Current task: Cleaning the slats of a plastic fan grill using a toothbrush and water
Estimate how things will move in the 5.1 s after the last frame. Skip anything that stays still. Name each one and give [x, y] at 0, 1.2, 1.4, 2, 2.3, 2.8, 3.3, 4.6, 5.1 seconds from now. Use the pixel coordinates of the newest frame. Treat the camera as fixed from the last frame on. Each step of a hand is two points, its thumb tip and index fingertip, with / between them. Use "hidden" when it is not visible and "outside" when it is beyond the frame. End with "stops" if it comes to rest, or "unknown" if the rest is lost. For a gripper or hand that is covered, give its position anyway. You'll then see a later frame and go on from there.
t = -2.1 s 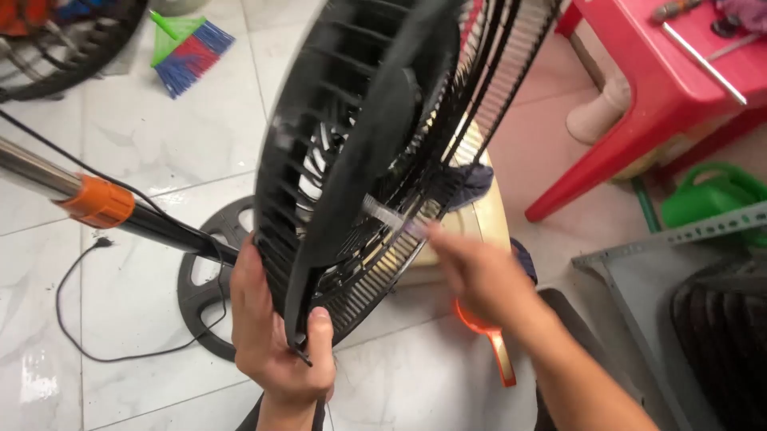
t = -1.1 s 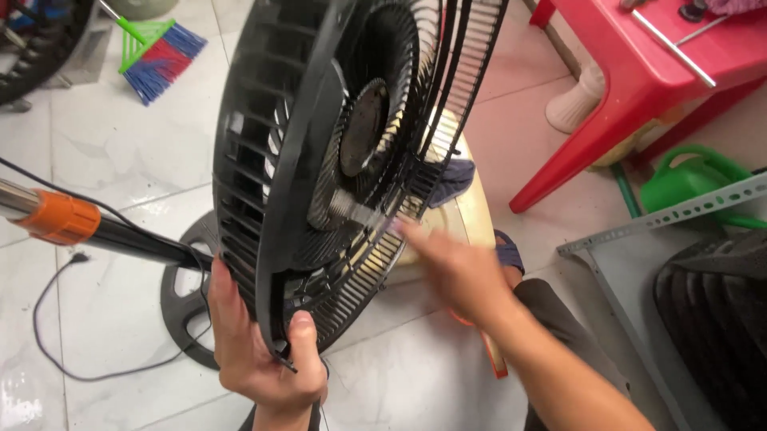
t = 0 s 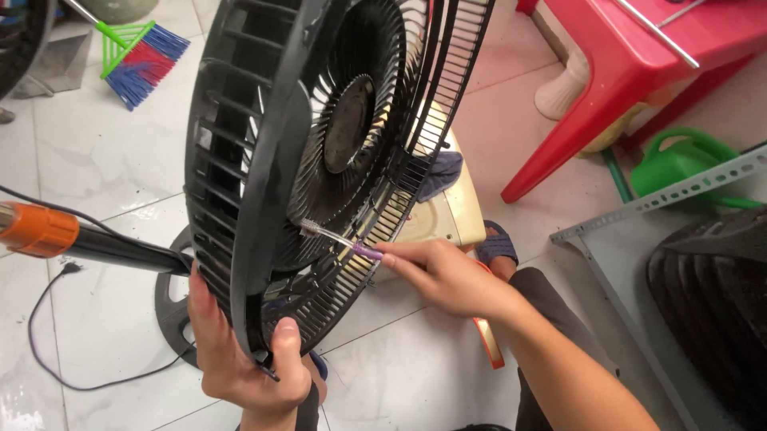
black plastic fan grill: [332, 141] [339, 139] [343, 142] [340, 143] [331, 147] [329, 151] [324, 147] [315, 151] [333, 143]
purple and clear toothbrush: [356, 247] [368, 248] [372, 242] [388, 209] [375, 214] [378, 209] [362, 231] [366, 219] [371, 216]
left hand: [283, 319]/[193, 283] [290, 321]/[210, 285] [288, 325]/[209, 289] [289, 322]/[208, 286] [282, 323]/[200, 286] [285, 325]/[200, 287] [282, 322]/[198, 283] [278, 307]/[179, 269] [270, 286]/[177, 235]
right hand: [385, 259]/[366, 249] [395, 267]/[374, 245] [397, 256]/[378, 245] [413, 226]/[401, 211] [408, 237]/[388, 217] [409, 234]/[392, 211] [403, 259]/[385, 233] [404, 239]/[384, 219] [399, 234]/[388, 219]

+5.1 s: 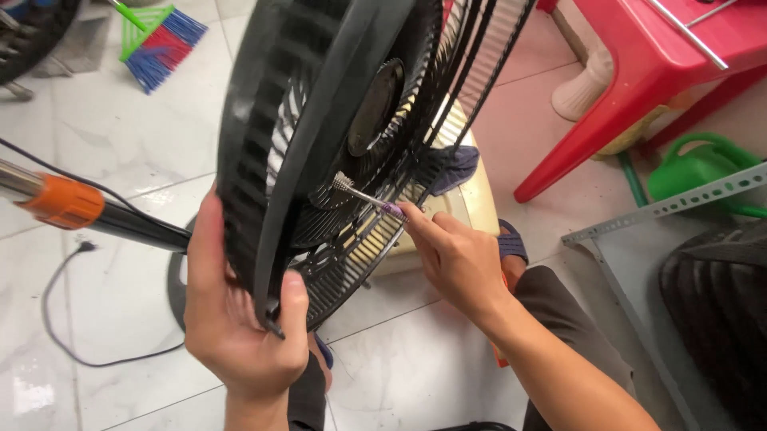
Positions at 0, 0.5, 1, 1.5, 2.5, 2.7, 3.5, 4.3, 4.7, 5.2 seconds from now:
black plastic fan grill: [360, 126] [398, 93] [399, 103] [391, 100] [376, 120] [372, 117] [372, 120] [378, 121] [373, 124] [381, 127]
purple and clear toothbrush: [386, 206] [390, 191] [392, 208] [404, 203] [403, 192] [376, 222] [388, 223] [397, 207] [400, 194] [414, 183]
left hand: [291, 266]/[203, 210] [313, 259]/[244, 191] [312, 275]/[238, 224] [310, 268]/[249, 213] [311, 286]/[241, 231] [308, 286]/[235, 228] [311, 288]/[240, 232] [312, 291]/[243, 232] [314, 293]/[241, 232] [315, 294]/[248, 232]
right hand: [414, 225]/[404, 209] [412, 221]/[404, 194] [423, 235]/[404, 227] [422, 228]/[408, 202] [426, 220]/[413, 197] [399, 248]/[391, 224] [413, 240]/[395, 223] [429, 230]/[408, 217] [425, 218]/[416, 197] [440, 202]/[430, 188]

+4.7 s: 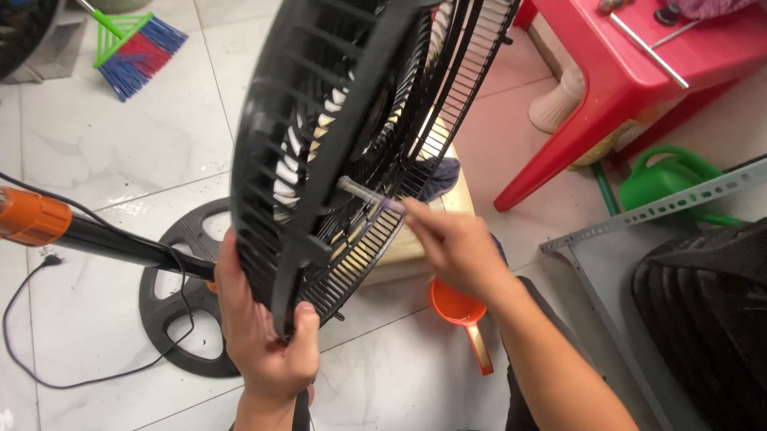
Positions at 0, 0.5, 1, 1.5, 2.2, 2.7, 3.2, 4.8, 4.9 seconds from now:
purple and clear toothbrush: [386, 202] [400, 191] [380, 214] [378, 223] [396, 199] [398, 194] [376, 221] [373, 236] [372, 233]
right hand: [411, 226]/[402, 205] [425, 210]/[415, 196] [406, 237]/[391, 219] [406, 239]/[391, 229] [417, 218]/[414, 218] [422, 212]/[413, 204] [405, 245]/[395, 226] [403, 259]/[386, 238] [402, 254]/[382, 239]

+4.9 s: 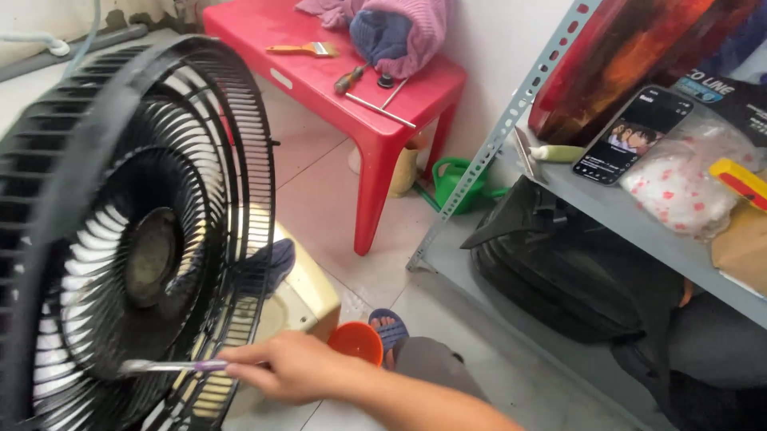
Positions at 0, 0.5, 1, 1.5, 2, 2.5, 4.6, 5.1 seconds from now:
black plastic fan grill: hidden hidden [110, 256] [112, 273] [117, 275] [113, 279] [98, 276] [109, 284]
purple and clear toothbrush: [195, 365] [173, 357] [199, 359] [192, 358] [206, 314] [201, 346] [196, 342] [185, 367]
right hand: [232, 369]/[214, 363] [217, 363]/[194, 353] [250, 377]/[228, 363] [232, 364]/[212, 348] [240, 319]/[227, 312] [238, 348]/[217, 345] [223, 356]/[213, 356] [221, 364]/[209, 367]

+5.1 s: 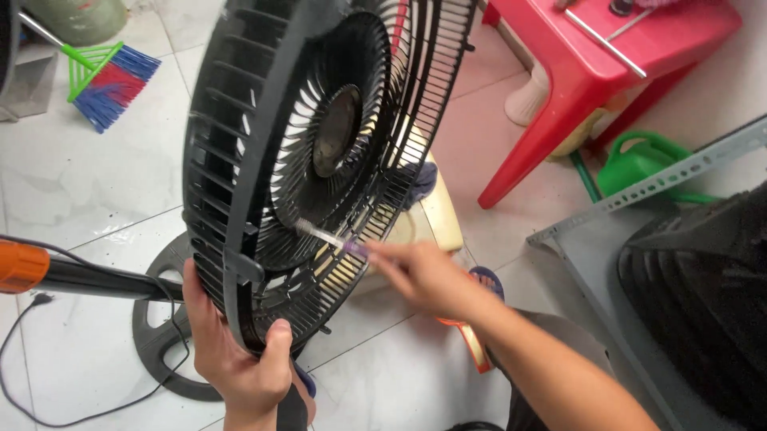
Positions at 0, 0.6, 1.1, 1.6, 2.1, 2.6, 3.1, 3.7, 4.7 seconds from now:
black plastic fan grill: [324, 146] [330, 145] [311, 149] [303, 147] [315, 148] [314, 147] [308, 150] [301, 150] [298, 158]
purple and clear toothbrush: [345, 245] [354, 240] [354, 233] [350, 242] [354, 223] [358, 214] [351, 248] [365, 226] [366, 203]
right hand: [376, 257]/[361, 254] [389, 253]/[368, 232] [385, 246]/[375, 231] [387, 253]/[366, 241] [385, 257]/[369, 251] [384, 249]/[370, 232] [381, 263]/[369, 244] [392, 244]/[382, 227] [389, 232]/[381, 222]

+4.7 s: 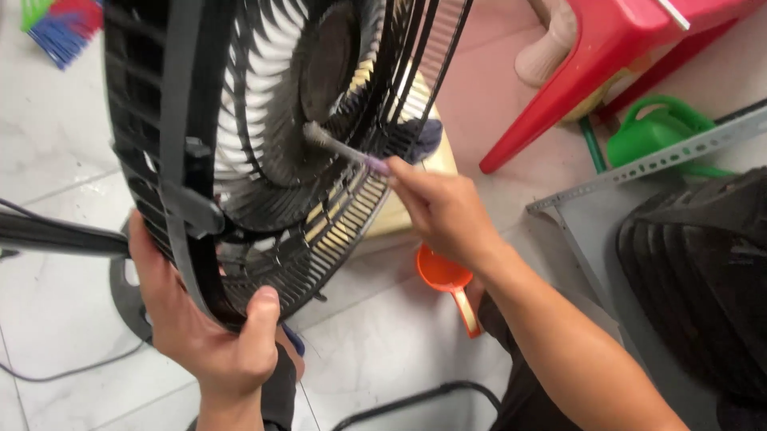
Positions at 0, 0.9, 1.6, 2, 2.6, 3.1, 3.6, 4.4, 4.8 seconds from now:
black plastic fan grill: [285, 96] [278, 102] [288, 94] [280, 82] [296, 83] [291, 85] stops
purple and clear toothbrush: [366, 159] [358, 194] [344, 189] [340, 190] [337, 188] [351, 159] [347, 167] [325, 206] [352, 153]
left hand: [266, 287]/[134, 221] [248, 267]/[113, 205] [261, 271]/[125, 232] [263, 290]/[124, 217] [236, 275]/[126, 229] [248, 287]/[121, 231] [242, 282]/[128, 234] stops
right hand: [390, 193]/[381, 182] [393, 211]/[376, 197] [377, 210]/[363, 190] [371, 210]/[357, 189] [372, 207]/[358, 192] [381, 193]/[369, 182] [375, 199]/[363, 177] [356, 220]/[331, 231] [382, 180]/[375, 174]

